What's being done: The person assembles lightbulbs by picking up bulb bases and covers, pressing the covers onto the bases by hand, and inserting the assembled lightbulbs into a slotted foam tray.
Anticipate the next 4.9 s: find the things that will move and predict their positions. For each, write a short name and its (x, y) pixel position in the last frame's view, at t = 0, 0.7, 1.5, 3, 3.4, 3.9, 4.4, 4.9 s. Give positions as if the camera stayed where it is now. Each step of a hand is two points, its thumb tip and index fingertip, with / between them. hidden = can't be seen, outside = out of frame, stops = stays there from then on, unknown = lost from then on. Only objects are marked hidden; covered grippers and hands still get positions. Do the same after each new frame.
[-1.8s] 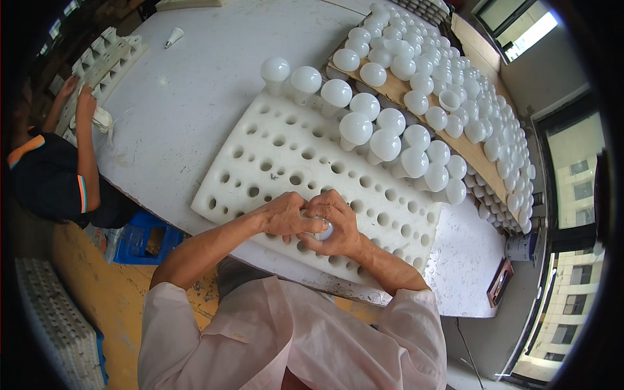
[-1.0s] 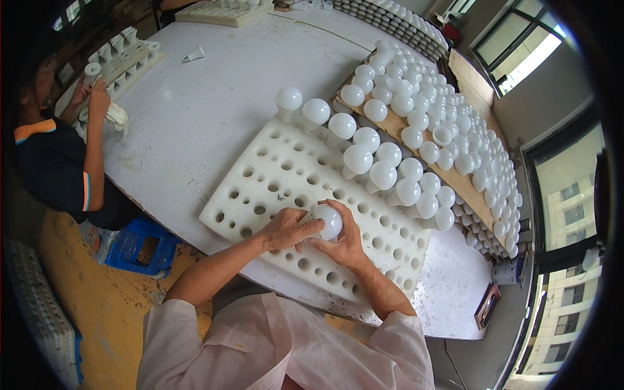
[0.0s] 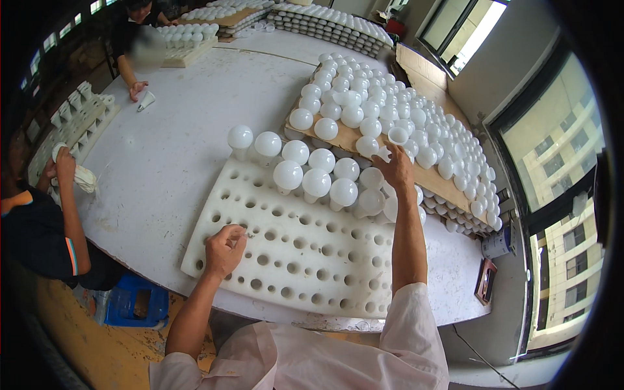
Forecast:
white dome bulb cover: (384, 154) (381, 187) (320, 241) (311, 245) (307, 256) (303, 259) (301, 264) (306, 271)
white conical bulb base: hidden hidden (180, 192) (263, 243) (277, 259) (278, 260) (283, 261) (289, 266)
left hand: (244, 236)/(242, 229) (241, 237)/(238, 230) (206, 228)/(203, 216) (272, 263)/(271, 248) (280, 280)/(278, 261) (281, 281)/(276, 263) (294, 282)/(279, 264) (304, 273)/(291, 268)
right hand: (375, 159)/(385, 144) (381, 197)/(377, 167) (313, 260)/(312, 227) (304, 268)/(302, 229) (303, 280)/(296, 241) (297, 283)/(291, 242) (292, 283)/(288, 248) (293, 277)/(291, 255)

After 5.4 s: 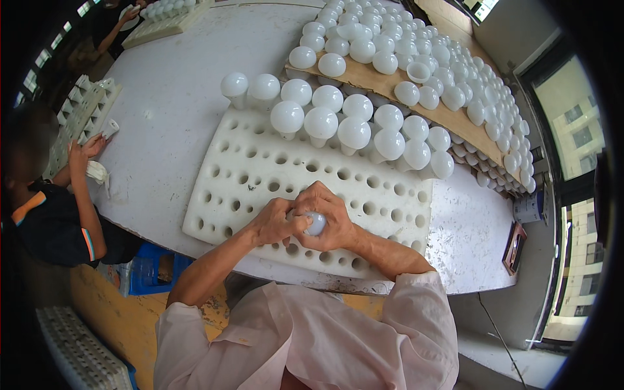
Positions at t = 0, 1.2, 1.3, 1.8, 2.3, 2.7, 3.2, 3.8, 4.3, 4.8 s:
white dome bulb cover: (313, 223) (307, 200) (307, 202) (232, 105) (254, 111) stops
white conical bulb base: (294, 218) (290, 212) (289, 207) (239, 125) (257, 128) stops
white dome bulb cover: (407, 94) (407, 94) (407, 94) (407, 94) (407, 94) (407, 97) (420, 76) (326, 185) stops
white conical bulb base: hidden hidden hidden hidden hidden hidden hidden (137, 163) (137, 163) (185, 142)
left hand: (308, 225)/(301, 227) (293, 189)/(296, 202) (307, 205)/(301, 201) (244, 114)/(238, 106) (242, 144)/(230, 129) (256, 163)/(249, 148) (261, 158)/(256, 148) (252, 162)/(249, 151) (181, 156)/(177, 134) (199, 151)/(190, 141)
right hand: (302, 229)/(300, 215) (294, 225)/(299, 179) (297, 225)/(300, 178) (309, 199)/(308, 170) (313, 202)/(310, 181) (398, 106)/(405, 87) (406, 88)/(420, 67) (318, 206)/(315, 169) (316, 204)/(314, 166) (312, 212)/(311, 167)

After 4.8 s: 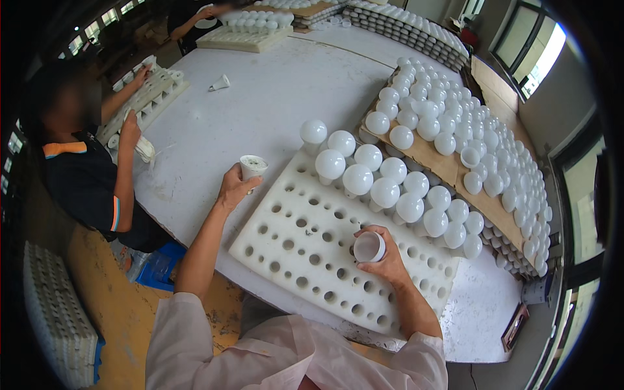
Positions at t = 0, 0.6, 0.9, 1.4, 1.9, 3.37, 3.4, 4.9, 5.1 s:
white dome bulb cover: (369, 248) (359, 264) (353, 266) (349, 278) (349, 292) (294, 142) (292, 141) (299, 152) (299, 152)
white conical bulb base: (252, 169) (330, 264) (330, 264) (331, 270) (335, 288) (298, 161) (298, 160) (300, 168) (300, 168)
left hand: (261, 181)/(253, 168) (329, 282)/(331, 261) (328, 281)/(331, 260) (332, 287)/(332, 263) (348, 291)/(335, 284) (292, 152)/(288, 140) (292, 152)/(288, 141) (292, 193)/(273, 174) (297, 193)/(277, 176)
right hand: (355, 269)/(365, 229) (346, 286)/(353, 244) (341, 287)/(346, 245) (333, 286)/(336, 258) (337, 293)/(335, 276) (351, 258)/(359, 232) (351, 258)/(358, 233) (401, 229)/(410, 210) (462, 186)/(473, 173)

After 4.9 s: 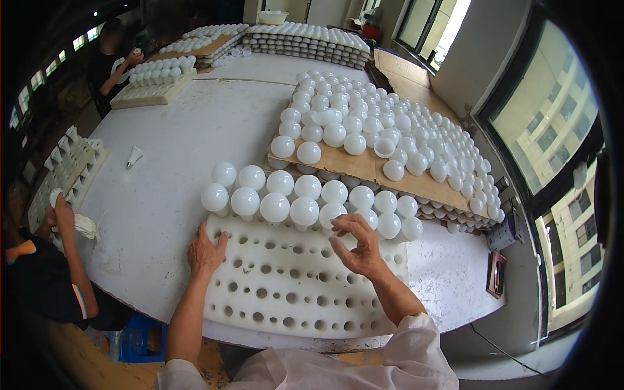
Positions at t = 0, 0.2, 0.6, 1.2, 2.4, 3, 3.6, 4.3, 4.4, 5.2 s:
white dome bulb cover: (394, 170) (396, 170) (399, 162) (313, 263) (318, 261) (314, 261) (310, 267) (299, 288) (299, 287) (292, 294)
white conical bulb base: hidden hidden hidden hidden (167, 216) (178, 235) (250, 270) (272, 291) stops
left hand: (224, 236)/(202, 224) (229, 235)/(207, 224) (232, 234)/(213, 227) (233, 234)/(213, 228) (164, 229)/(159, 207) (184, 240)/(183, 228) (257, 291)/(258, 277) (277, 315)/(276, 294) (277, 314)/(276, 294) (285, 313)/(275, 292)
right hand: (331, 239)/(333, 220) (384, 177)/(392, 162) (391, 169)/(408, 152) (314, 279)/(305, 243) (316, 276)/(312, 241) (308, 280)/(307, 244) (303, 288)/(305, 253) (293, 310)/(287, 273) (293, 311)/(286, 274) (290, 312)/(279, 277)

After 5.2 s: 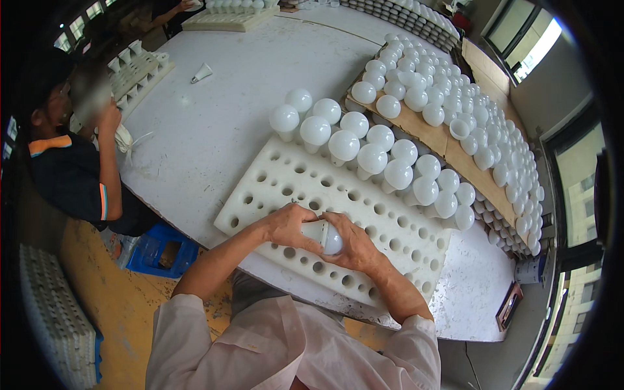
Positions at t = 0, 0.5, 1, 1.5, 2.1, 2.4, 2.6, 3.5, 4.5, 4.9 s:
white dome bulb cover: (332, 239) (332, 237) (335, 239) (341, 242) (344, 230) (325, 201) (264, 151) (260, 157) stops
white conical bulb base: (314, 232) (315, 231) (315, 233) (324, 238) (325, 236) (310, 223) (270, 176) stops
left hand: (319, 256)/(315, 233) (325, 242)/(321, 226) (325, 238)/(321, 230) (333, 263)/(320, 231) (346, 239)/(337, 239) (303, 193)/(328, 197) (254, 160)/(272, 148) (250, 194)/(239, 169) (231, 201)/(233, 192) (228, 204)/(230, 195)
right hand: (323, 257)/(326, 216) (327, 252)/(327, 212) (326, 254)/(327, 211) (325, 256)/(330, 219) (329, 245)/(350, 206) (339, 237)/(355, 202) (343, 231)/(354, 203) (344, 232)/(348, 212) (468, 225)/(461, 223) (475, 212)/(472, 211)

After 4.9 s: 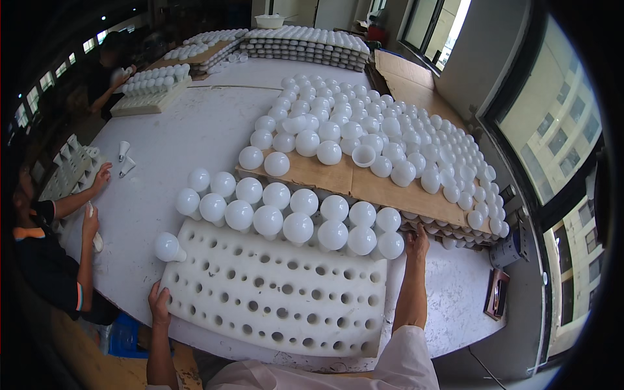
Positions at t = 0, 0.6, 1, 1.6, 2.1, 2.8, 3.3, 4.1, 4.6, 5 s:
white dome bulb cover: hidden hidden hidden (427, 170) (428, 211) (278, 282) (283, 277) stops
left hand: (167, 289)/(169, 279) (172, 286)/(174, 278) (175, 289)/(177, 282) (177, 289)/(181, 281) (166, 286)/(174, 278) (182, 277)/(181, 276) stops
right hand: (422, 225)/(420, 224) (425, 225)/(422, 231) (423, 176)/(439, 170) (417, 168)/(432, 161) (423, 210)/(431, 197) (260, 300)/(269, 264) (271, 301)/(280, 261) (274, 296)/(287, 256) (276, 302)/(283, 264) (275, 302)/(282, 263)

